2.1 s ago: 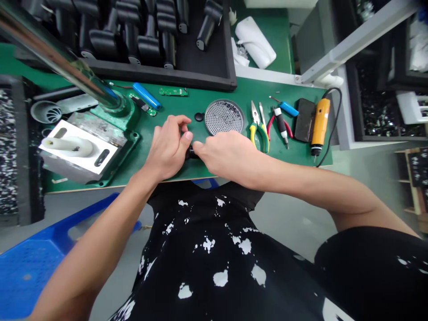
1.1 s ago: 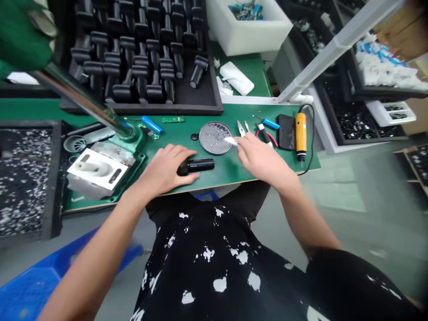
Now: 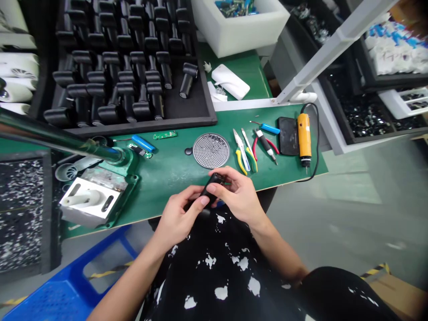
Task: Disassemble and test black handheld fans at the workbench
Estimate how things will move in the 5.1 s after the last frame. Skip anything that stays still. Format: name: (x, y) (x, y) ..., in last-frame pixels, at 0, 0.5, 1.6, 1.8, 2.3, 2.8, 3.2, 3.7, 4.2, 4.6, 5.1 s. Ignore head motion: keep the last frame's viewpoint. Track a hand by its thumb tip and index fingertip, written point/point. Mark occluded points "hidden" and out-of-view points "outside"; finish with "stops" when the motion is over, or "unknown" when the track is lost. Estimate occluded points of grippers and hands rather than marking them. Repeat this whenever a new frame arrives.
black handheld fan with blue battery: (211, 190) (183, 182) (191, 185) (192, 184) (192, 185) (183, 186) (176, 188) (192, 179) (209, 196) (213, 219) (199, 199)
flat metal pry tool: (243, 153) (246, 150) (215, 184) (215, 183) (212, 183) (190, 186) (179, 186) (236, 136) (241, 129) stops
left hand: (209, 199)/(209, 196) (193, 185)/(191, 176) (186, 187)/(193, 179) (186, 188)/(193, 178) (186, 189)/(193, 172) (187, 190)/(188, 167) (185, 191)/(182, 165) (191, 187)/(197, 176) (214, 204)/(206, 200) (220, 227)/(210, 223) (207, 201)/(199, 198)
right hand: (207, 190)/(207, 177) (239, 150)/(243, 145) (221, 185)/(227, 187) (220, 184)/(227, 188) (218, 185)/(224, 185) (201, 184)/(208, 185) (188, 186)/(192, 184) (243, 142)/(241, 131) (209, 197)/(206, 185) (215, 216)/(220, 217) (247, 150)/(246, 155)

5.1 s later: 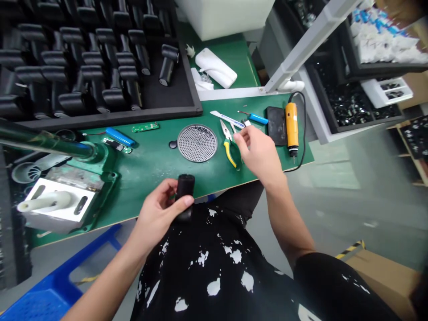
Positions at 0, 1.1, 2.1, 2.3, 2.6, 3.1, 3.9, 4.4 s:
black handheld fan with blue battery: (185, 196) (181, 180) (177, 181) (181, 187) (188, 193) (196, 195) (179, 168) (182, 176)
flat metal pry tool: (227, 119) (201, 178) (219, 148) (222, 129) (222, 125) (222, 125) (221, 125) (201, 173)
left hand: (193, 198)/(185, 194) (186, 183)/(189, 171) (184, 186)/(182, 174) (178, 183)/(185, 183) (192, 198)/(194, 192) (194, 204)/(196, 190) (183, 175)/(184, 163) (184, 183)/(188, 170)
right hand: (235, 142)/(234, 147) (210, 179)/(204, 176) (227, 154)/(219, 145) (226, 140)/(220, 128) (189, 196)/(187, 184) (196, 202)/(195, 187) (223, 125)/(223, 120) (210, 176)/(209, 173)

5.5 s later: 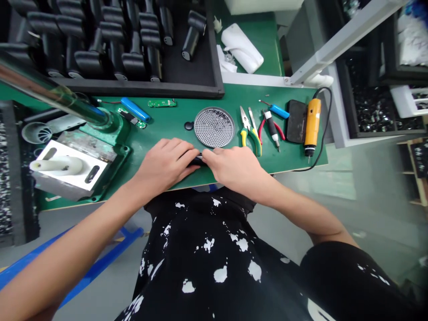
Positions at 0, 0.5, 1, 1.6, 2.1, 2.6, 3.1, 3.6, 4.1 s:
black handheld fan with blue battery: (197, 160) (202, 167) (203, 168) (194, 163) (194, 166) (198, 166) (196, 162) (209, 170) (210, 178)
flat metal pry tool: (203, 158) (233, 157) (237, 157) (223, 158) (214, 165) (209, 167) (223, 157) (236, 159) (241, 169)
left hand: (198, 166)/(198, 154) (205, 170)/(207, 163) (206, 172)/(208, 165) (192, 168)/(199, 163) (192, 173)/(199, 167) (194, 173)/(201, 162) (195, 170)/(199, 158) (203, 176)/(208, 168) (206, 189)/(209, 174)
right hand: (211, 159)/(214, 162) (213, 173)/(211, 155) (213, 170)/(216, 164) (225, 161)/(221, 159) (221, 168)/(216, 165) (220, 168)/(216, 169) (213, 162)/(219, 163) (210, 179)/(211, 159) (211, 189)/(214, 171)

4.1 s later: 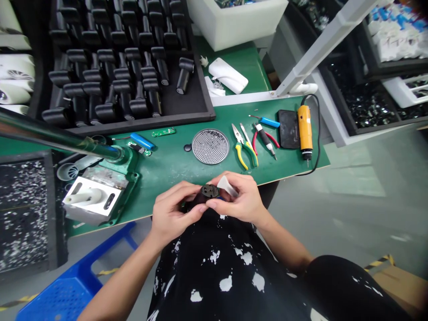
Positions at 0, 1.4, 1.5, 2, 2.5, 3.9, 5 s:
black handheld fan with blue battery: (206, 195) (235, 247) (234, 239) (226, 171) (197, 179) (206, 189) (196, 179)
black fan housing half: hidden (215, 249) (205, 235) (168, 162) (165, 167) stops
flat metal pry tool: (228, 187) (254, 272) (257, 258) (259, 179) (222, 199) (223, 127) (223, 127)
left hand: (205, 205)/(205, 192) (222, 255)/(223, 235) (210, 238)/(214, 221) (180, 168)/(177, 153) (186, 184)/(204, 180) (204, 205)/(213, 185) (187, 182)/(208, 189)
right hand: (208, 206)/(209, 189) (233, 255)/(232, 240) (237, 246)/(233, 231) (248, 181)/(245, 176) (214, 204)/(213, 194) (206, 202)/(197, 184) (217, 205)/(200, 160)

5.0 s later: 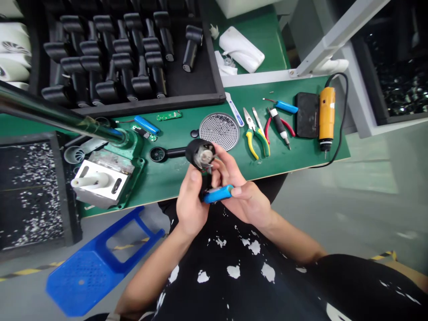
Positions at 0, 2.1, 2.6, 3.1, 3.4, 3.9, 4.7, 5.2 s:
black handheld fan with blue battery: (204, 167) (142, 209) (100, 232) (145, 210) (147, 215) (163, 160) (187, 169) (190, 162)
right hand: (227, 195)/(208, 145) (209, 201)/(210, 205) (218, 186)/(213, 195) (208, 207)/(203, 204) (210, 199)/(209, 205) (223, 198)/(221, 202) (221, 200)/(224, 207) (204, 241)/(206, 192)

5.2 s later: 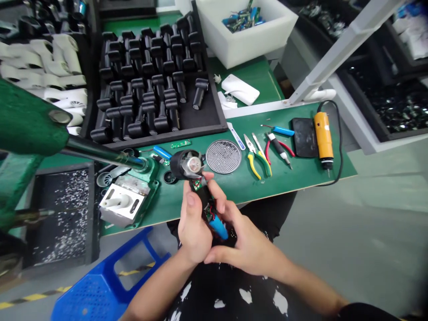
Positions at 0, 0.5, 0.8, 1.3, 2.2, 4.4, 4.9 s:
black handheld fan with blue battery: (199, 185) (198, 183) (200, 188) (202, 183) (213, 164) (235, 183) (216, 171)
orange electric screwdriver: (324, 138) (324, 138) (324, 138) (324, 138) (360, 128) hidden (321, 190)
left hand: (186, 188)/(210, 177) (185, 179)/(210, 167) (185, 186)/(210, 167) (213, 196)/(218, 182) (221, 170)/(216, 174) (229, 180)/(252, 181) (233, 176)/(233, 180)
right hand: (210, 260)/(213, 211) (229, 229)/(217, 243) (223, 247)/(216, 245) (333, 137)/(333, 134) (398, 124)/(343, 120) unknown

